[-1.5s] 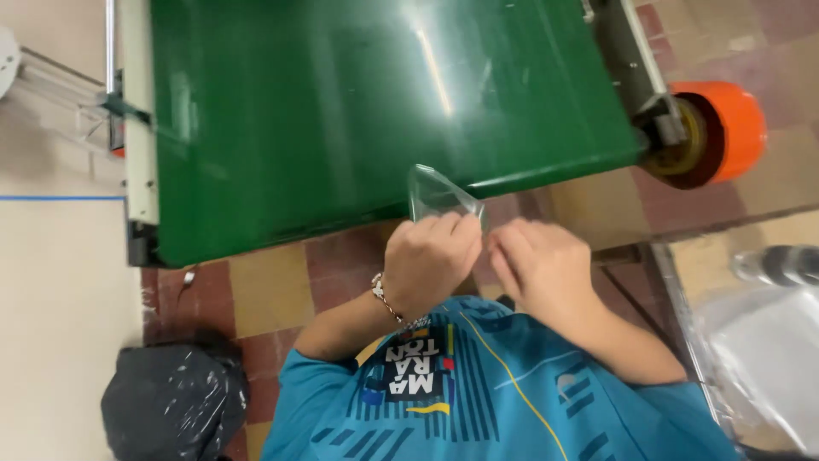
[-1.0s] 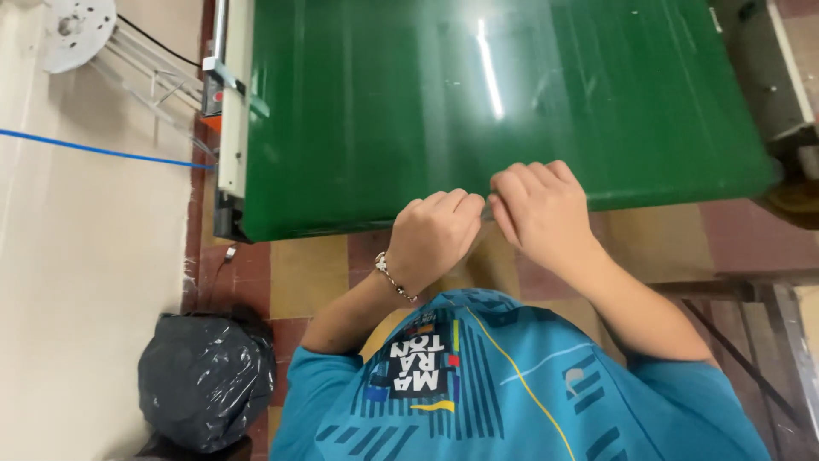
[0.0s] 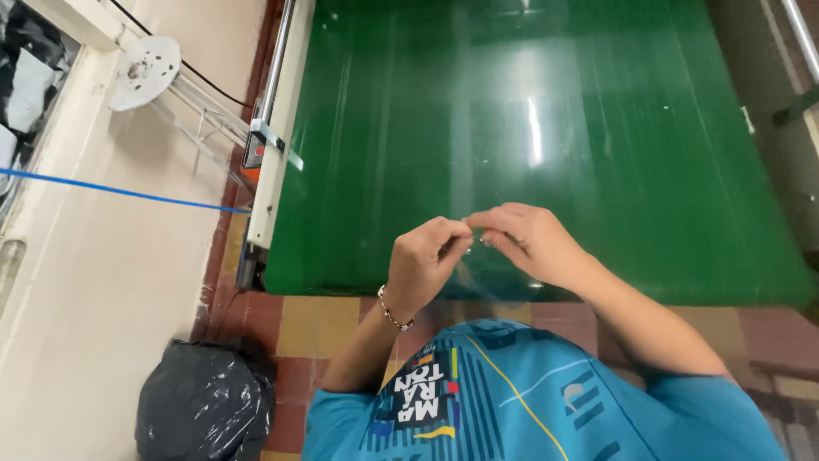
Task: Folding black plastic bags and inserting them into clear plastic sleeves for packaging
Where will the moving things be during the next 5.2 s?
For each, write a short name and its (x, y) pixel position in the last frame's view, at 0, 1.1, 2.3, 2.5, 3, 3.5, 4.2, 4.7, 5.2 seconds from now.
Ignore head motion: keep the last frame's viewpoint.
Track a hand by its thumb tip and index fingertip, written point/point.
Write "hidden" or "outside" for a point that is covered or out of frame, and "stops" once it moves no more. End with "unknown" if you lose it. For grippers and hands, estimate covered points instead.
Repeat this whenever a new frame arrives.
clear plastic sleeve: (480, 275) (455, 225) (461, 231) (464, 233) (462, 233) (464, 237) (467, 228) stops
left hand: (470, 234)/(468, 242) (449, 184)/(450, 177) (459, 183)/(460, 191) (465, 184)/(448, 199) (465, 192)/(460, 196) (461, 181)/(465, 181) (463, 175)/(449, 194) (454, 181)/(463, 171) (466, 181)/(468, 183)
right hand: (480, 234)/(481, 238) (463, 178)/(466, 182) (469, 189)/(483, 200) (463, 204)/(469, 202) (471, 184)/(480, 207) (473, 188)/(480, 197) (474, 184)/(482, 196) (485, 177)/(479, 178) (481, 178)/(485, 187)

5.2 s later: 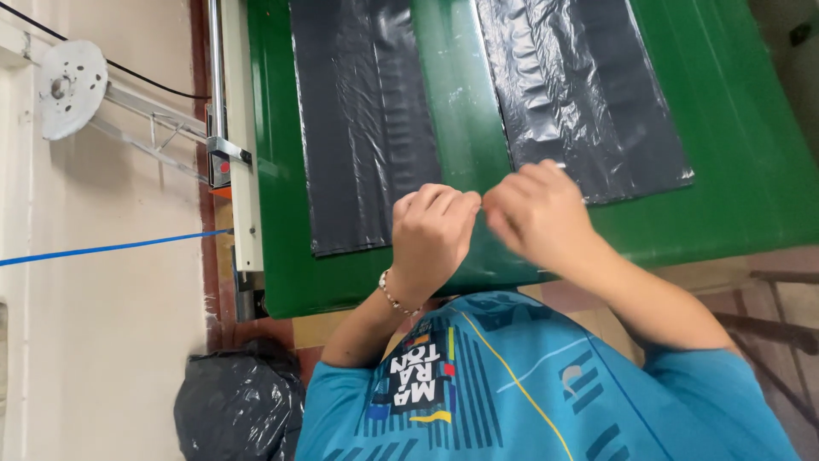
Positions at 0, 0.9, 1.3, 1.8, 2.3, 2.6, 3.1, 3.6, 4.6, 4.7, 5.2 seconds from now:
clear plastic sleeve: (486, 256) (497, 245) (505, 232) (493, 201) (461, 145) (477, 165) (457, 175) (453, 177) (446, 190) stops
black plastic bag: (582, 93) (582, 93) (582, 93) (582, 93) (582, 93) (582, 93) (575, 111) (584, 97) (708, 99) (686, 69) (595, 83)
left hand: (473, 207)/(475, 208) (472, 196)/(473, 200) (471, 188)/(473, 194) (488, 208)/(483, 209) (471, 236)/(470, 234) (474, 243)/(475, 237) (462, 243)/(463, 221) (451, 224)/(444, 220) (625, 233)/(631, 226) (608, 181)/(613, 171) (537, 98)/(526, 97)
right hand: (489, 203)/(496, 211) (482, 190)/(497, 197) (487, 192)/(491, 189) (481, 146)/(491, 153) (466, 218)/(470, 213) (466, 220)/(471, 218) (625, 165)/(662, 160) (638, 158)/(681, 149) (805, 183)/(778, 189) outside/(756, 150) (614, 30)/(657, 5)

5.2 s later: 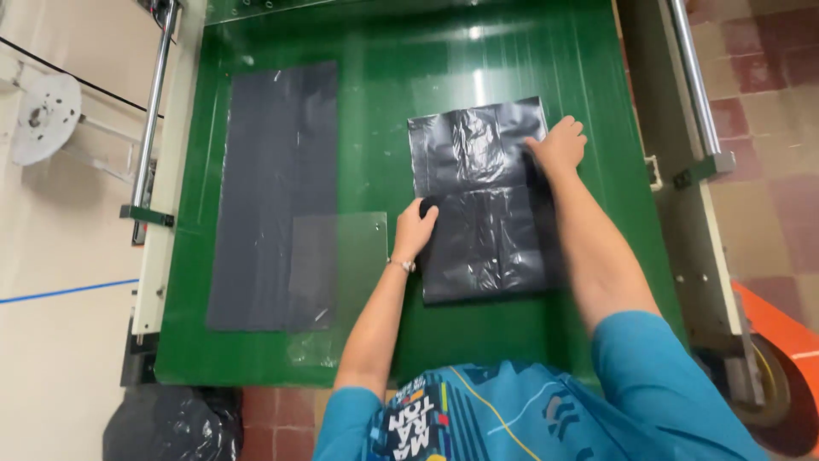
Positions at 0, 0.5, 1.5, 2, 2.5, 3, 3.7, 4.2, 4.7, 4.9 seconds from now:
clear plastic sleeve: (337, 287) (337, 287) (337, 287) (337, 287) (337, 287) (337, 287) (366, 271) (367, 275) stops
black plastic bag: (486, 202) (484, 198) (495, 242) (493, 250) (529, 261) (524, 260) (511, 264) stops
black plastic bag: (275, 199) (275, 199) (275, 199) (275, 199) (275, 199) (275, 199) (271, 232) (266, 231) (256, 233) (259, 232)
left hand: (435, 207)/(431, 202) (429, 212)/(425, 209) (495, 247)/(490, 211) (471, 315)/(464, 310) (481, 228)/(477, 234) (425, 262)/(411, 248) (265, 327)/(255, 310) (296, 322)/(290, 304) (323, 289)/(304, 261) (331, 288)/(314, 260)
right hand: (524, 146)/(563, 130) (519, 126)/(525, 121) (469, 239)/(477, 207) (487, 319)/(475, 286) (564, 292)/(560, 289) (551, 298)/(555, 289) (394, 213)/(399, 207) (381, 223)/(388, 201) (370, 223)/(368, 211) (355, 229)/(339, 209)

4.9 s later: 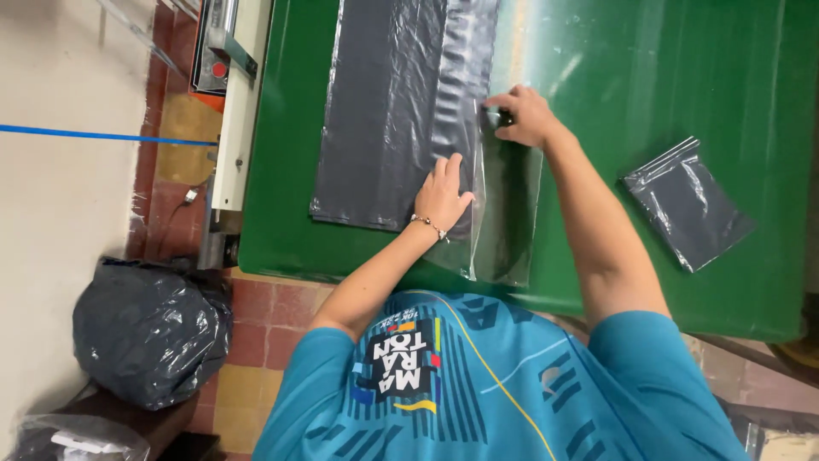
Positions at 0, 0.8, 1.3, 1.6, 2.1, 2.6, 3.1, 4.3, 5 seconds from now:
clear plastic sleeve: (504, 195) (517, 201) (565, 182) (589, 183) stops
black plastic bag: (403, 110) (415, 99) (415, 99) (415, 99) (407, 121) (414, 113) (419, 95) (410, 142) (406, 143)
left hand: (471, 195)/(460, 159) (526, 137)/(520, 133) (514, 118)/(504, 108) (450, 237)/(452, 195) (445, 200)/(441, 188) (329, 239)/(338, 228) (359, 85)/(353, 80) (331, 93)/(335, 96) (374, 192)/(365, 138)
right hand: (500, 133)/(485, 104) (535, 118)/(550, 102) (599, 177)/(630, 152) (544, 187)/(559, 167) (484, 197)/(486, 156) (466, 242)/(456, 232) (471, 113)/(487, 106) (472, 184)/(467, 173) (442, 153)/(457, 114)

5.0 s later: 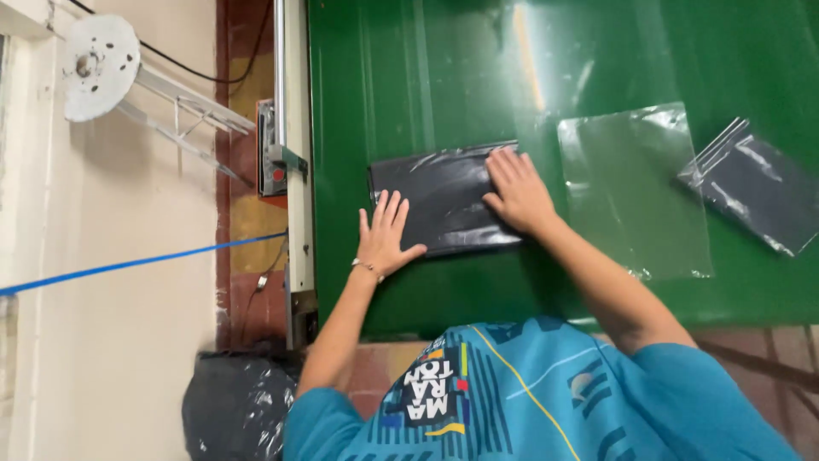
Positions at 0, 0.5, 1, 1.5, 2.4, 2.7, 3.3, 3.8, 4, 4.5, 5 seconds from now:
clear plastic sleeve: (633, 193) (633, 193) (633, 193) (633, 193) (633, 193) (633, 193) (626, 186) (662, 191) (646, 188) (734, 199) (687, 210)
black plastic bag: (755, 187) (755, 187) (755, 187) (755, 187) (800, 208) outside (705, 343) (649, 328) (645, 322) (690, 321) (668, 298)
black plastic bag: (445, 201) (484, 245) (495, 232) (758, 233) outside outside (741, 347) (673, 334) (665, 326) (715, 325) (684, 301)
left hand: (426, 251)/(407, 206) (474, 281)/(466, 276) (454, 211)/(437, 188) (651, 219)/(640, 212) (765, 165)/(750, 140) outside (619, 261)/(617, 253) (663, 274)/(658, 253) (661, 266)/(660, 256) (690, 293)/(681, 278) (569, 264)/(565, 260)
right hand: (481, 201)/(485, 164) (481, 303)/(470, 290) (509, 256)/(505, 250) (695, 243)/(721, 225) (804, 204)/outside outside (717, 347)/(712, 341) (653, 332)/(663, 320) (638, 323)/(649, 317) (664, 300)/(670, 291) (678, 287)/(676, 293)

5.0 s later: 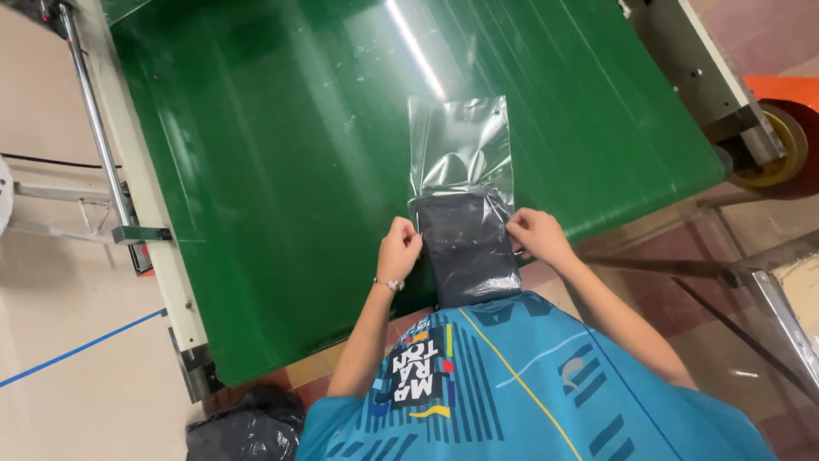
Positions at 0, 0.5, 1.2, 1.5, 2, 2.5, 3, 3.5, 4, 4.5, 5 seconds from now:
clear plastic sleeve: (461, 166) (470, 205) (544, 208) (719, 232) outside stops
black plastic bag: (467, 247) (471, 217) (537, 192) (684, 214) outside stops
black plastic bag: (467, 247) (471, 219) (554, 197) (721, 223) outside stops
left hand: (418, 239)/(412, 237) (410, 220)/(407, 214) (447, 263)/(452, 259) (495, 254)/(496, 248) unknown
right hand: (506, 229)/(510, 233) (537, 182)/(538, 198) (672, 296)/(669, 299) outside outside outside outside outside outside outside outside

